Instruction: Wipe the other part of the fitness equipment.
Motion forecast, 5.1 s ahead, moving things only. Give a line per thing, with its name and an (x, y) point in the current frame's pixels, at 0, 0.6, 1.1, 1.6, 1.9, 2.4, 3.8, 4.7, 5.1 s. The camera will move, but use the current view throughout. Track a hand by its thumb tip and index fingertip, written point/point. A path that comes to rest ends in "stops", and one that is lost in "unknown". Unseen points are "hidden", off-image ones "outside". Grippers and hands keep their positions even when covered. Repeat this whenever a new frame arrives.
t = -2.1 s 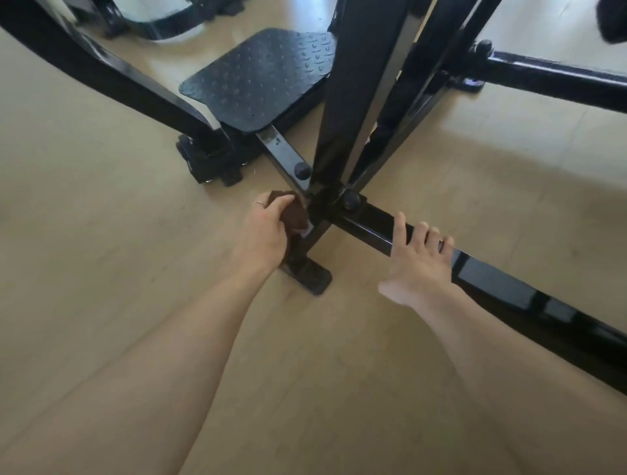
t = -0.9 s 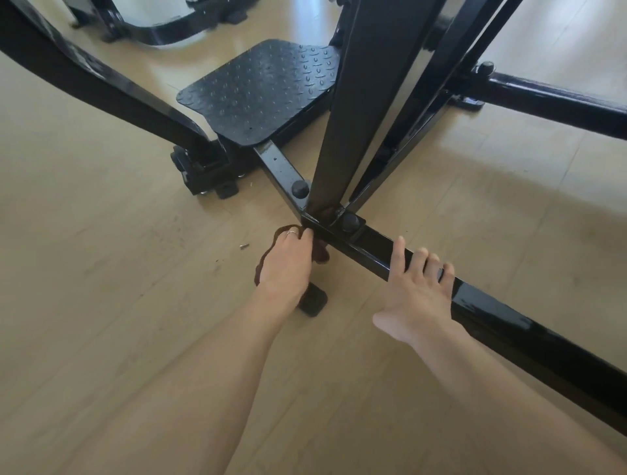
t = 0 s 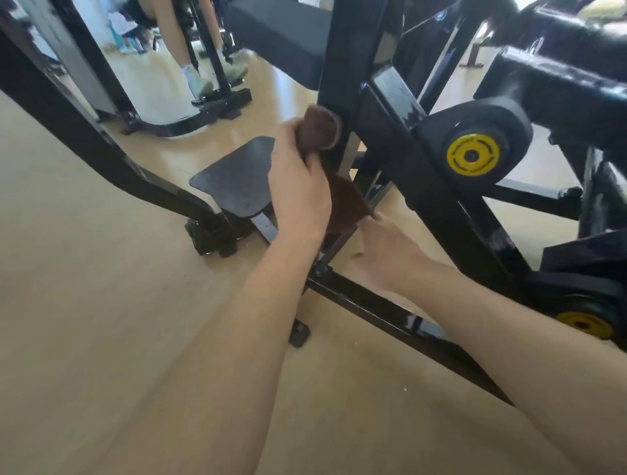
brown cleaning cloth: (331, 176) (341, 142) (356, 97) (376, 58) (334, 184) (350, 90) hidden hidden hidden
left hand: (304, 150)/(303, 125) (310, 132)/(309, 91) (325, 108)/(323, 46) (351, 55)/outside (315, 170)/(317, 130) (331, 56)/(338, 8) unknown
right hand: (352, 252)/(350, 216) (405, 228)/(380, 199) (406, 195)/(394, 142) (398, 170)/(416, 115) (400, 183)/(413, 125) outside unknown

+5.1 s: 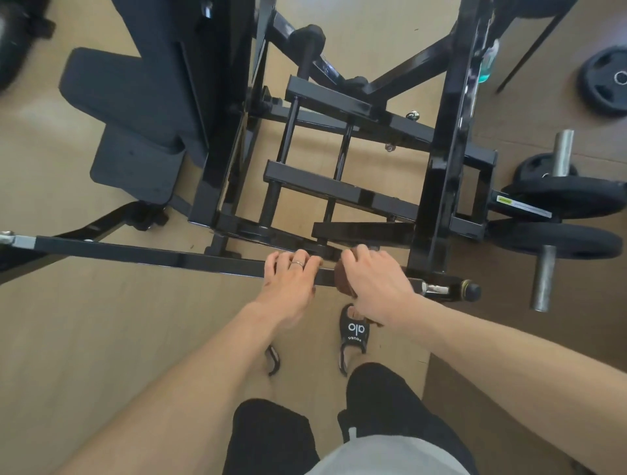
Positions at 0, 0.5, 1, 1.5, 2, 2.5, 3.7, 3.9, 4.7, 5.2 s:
brown cleaning cloth: (344, 277) (350, 277) (320, 276) (353, 275) (235, 272) (317, 274) (220, 263) (186, 263) (100, 249) (62, 255)
left hand: (308, 283)/(318, 257) (236, 282)/(235, 243) (216, 286)/(236, 248) (216, 291)/(236, 252) (220, 288)/(231, 243) (136, 274)/(135, 229) (129, 271)/(140, 232) (85, 260)/(60, 212) (31, 281)/(18, 229) (46, 271)/(23, 228)
right hand: (352, 296)/(342, 256) (348, 300)/(349, 257) (320, 295)/(319, 250) (354, 298)/(353, 261) (228, 282)/(230, 244) (310, 294)/(315, 249) (215, 279)/(218, 238) (181, 277)/(185, 237) (110, 270)/(106, 229) (65, 253)/(64, 229)

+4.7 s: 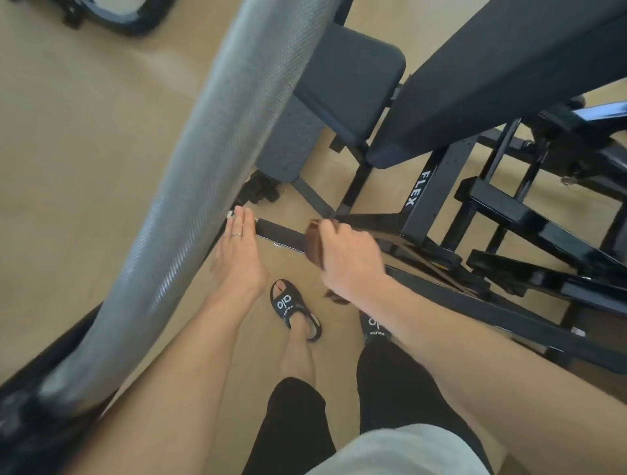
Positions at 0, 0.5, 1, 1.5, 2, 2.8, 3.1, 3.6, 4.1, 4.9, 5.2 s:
brown cleaning cloth: (316, 248) (274, 243) (379, 252) (281, 215) (364, 260) (453, 170) (447, 180) (442, 179) (441, 186) (445, 176) (435, 196)
left hand: (243, 264)/(240, 206) (254, 256)/(241, 205) (246, 259)/(238, 204) (259, 249)/(238, 206) (321, 227)/(300, 204) (385, 219)/(385, 241) (391, 224)/(386, 252) (391, 222)/(387, 252) (389, 226)/(387, 252) stops
right hand: (323, 273)/(327, 226) (276, 242)/(281, 216) (385, 292)/(363, 237) (284, 254)/(278, 205) (363, 284)/(362, 242) (434, 156)/(472, 127) (410, 206)/(435, 171) (435, 164)/(460, 135) (428, 182)/(448, 149) (435, 171)/(454, 140) (415, 230)/(409, 197)

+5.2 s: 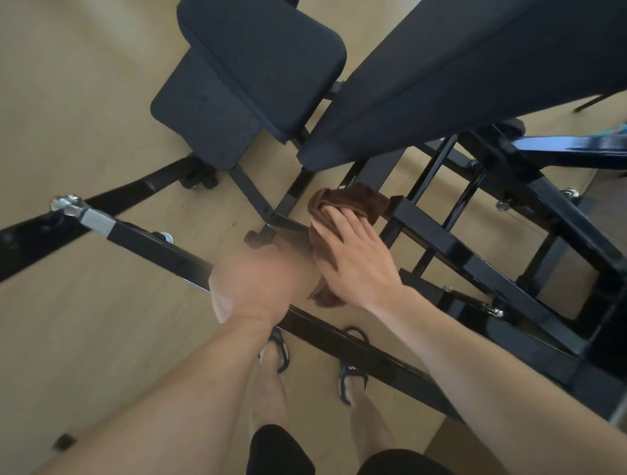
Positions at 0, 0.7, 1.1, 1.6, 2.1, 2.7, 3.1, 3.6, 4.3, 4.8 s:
brown cleaning cloth: (343, 215) (324, 255) (320, 210) (318, 206) (316, 216) (267, 315) outside hidden outside outside
left hand: (275, 250)/(270, 283) (274, 257)/(266, 285) (276, 254)/(270, 285) (274, 257)/(269, 286) (274, 255)/(264, 285) (263, 325)/(216, 258) outside unknown
right hand: (316, 253)/(316, 213) (294, 218)/(312, 222) (290, 261)/(299, 246) (288, 256)/(298, 247) (274, 243)/(279, 239) (259, 240)/(264, 250) unknown

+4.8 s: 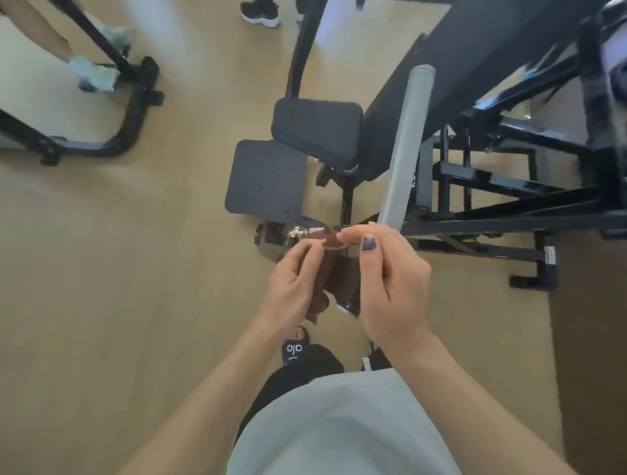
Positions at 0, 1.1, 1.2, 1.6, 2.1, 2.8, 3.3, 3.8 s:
brown cleaning cloth: (321, 269) (298, 268) (296, 269) (310, 263) (281, 263) (265, 249) (269, 256) (264, 272)
left hand: (322, 242)/(333, 247) (298, 238)/(305, 249) (299, 241)/(307, 251) (311, 284)/(315, 257) (286, 266)/(290, 250) (272, 255)/(273, 256) (264, 250)/(267, 255) (258, 247)/(268, 244)
right hand: (370, 233)/(348, 232) (321, 247)/(323, 245) (328, 239)/(329, 239) (337, 234)/(337, 243) (300, 248)/(311, 233) (275, 268)/(290, 265) unknown

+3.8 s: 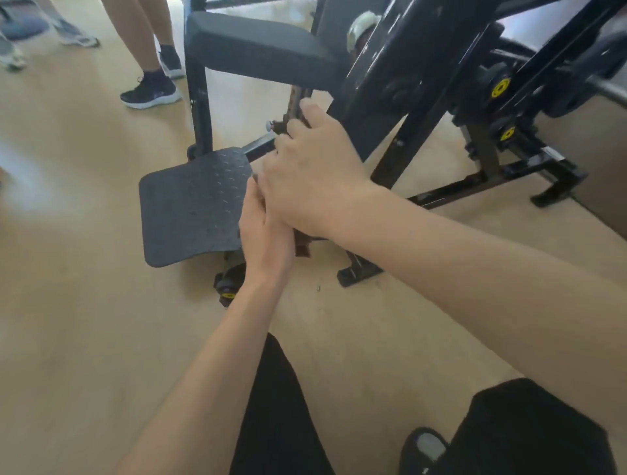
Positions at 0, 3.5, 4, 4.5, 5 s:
brown cleaning cloth: (301, 243) (323, 252) (310, 211) (306, 221) (293, 223)
left hand: (270, 172)/(284, 171) (323, 225)/(311, 239) (311, 208)/(304, 200) (320, 236)/(320, 217) (309, 232)/(308, 213)
right hand: (257, 163)/(287, 175) (373, 239)/(359, 225) (350, 240)/(341, 213) (346, 256)/(341, 228) (350, 249)/(342, 227)

